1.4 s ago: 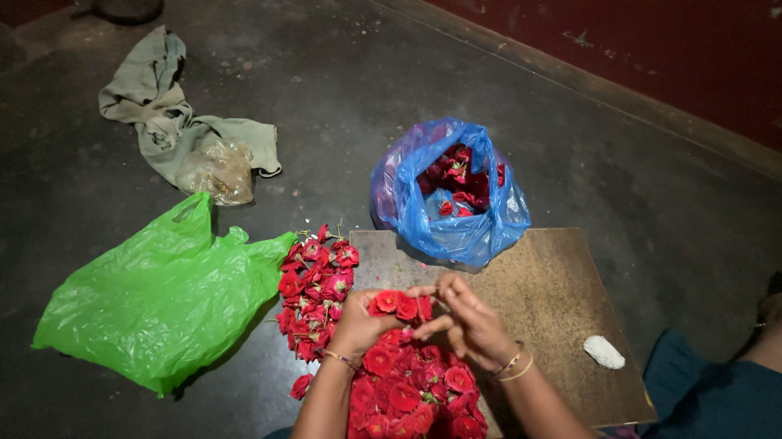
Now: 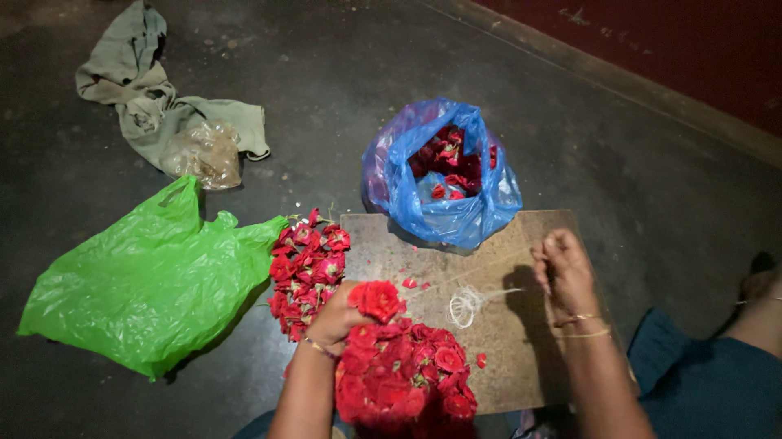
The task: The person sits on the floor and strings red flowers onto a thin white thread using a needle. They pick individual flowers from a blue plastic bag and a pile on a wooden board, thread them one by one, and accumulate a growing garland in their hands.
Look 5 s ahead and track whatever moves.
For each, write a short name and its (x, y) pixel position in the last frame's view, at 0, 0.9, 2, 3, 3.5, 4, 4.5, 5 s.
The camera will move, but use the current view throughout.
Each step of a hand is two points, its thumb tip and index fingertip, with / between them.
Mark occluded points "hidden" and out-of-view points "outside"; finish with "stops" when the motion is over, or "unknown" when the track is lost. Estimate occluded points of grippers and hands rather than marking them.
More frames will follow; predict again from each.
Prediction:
red rose garland: (397, 363) (388, 366) (416, 415) stops
thin white thread: (469, 304) (548, 282) (594, 302) stops
left hand: (381, 321)/(393, 305) (400, 313)/(401, 297) (568, 399)/(501, 282) (475, 377)/(477, 345) (505, 399)/(522, 339) outside/(511, 368) outside/(535, 384) (550, 411)/(499, 339)
right hand: (545, 240)/(544, 244) (574, 285)/(574, 277) (481, 316)/(466, 267) (469, 363)/(448, 337) (485, 403)/(503, 319) (476, 436)/(461, 413) (476, 418)/(460, 382) (492, 408)/(512, 346)

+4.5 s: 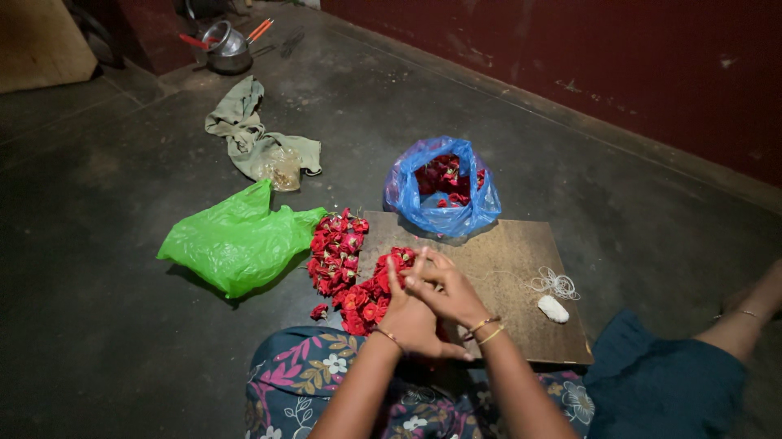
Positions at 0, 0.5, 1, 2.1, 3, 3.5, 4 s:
left hand: (464, 357)/(454, 278) (456, 287)/(428, 240) (434, 274)/(430, 244) (441, 284)/(432, 239) (431, 275)/(425, 276) (454, 281)/(410, 230) (469, 294)/(438, 239)
right hand: (408, 285)/(406, 271) (415, 273)/(426, 231) (401, 304)/(386, 264) (393, 310)/(396, 256) (393, 316)/(391, 271) (433, 261)/(427, 230) (442, 258)/(448, 225)

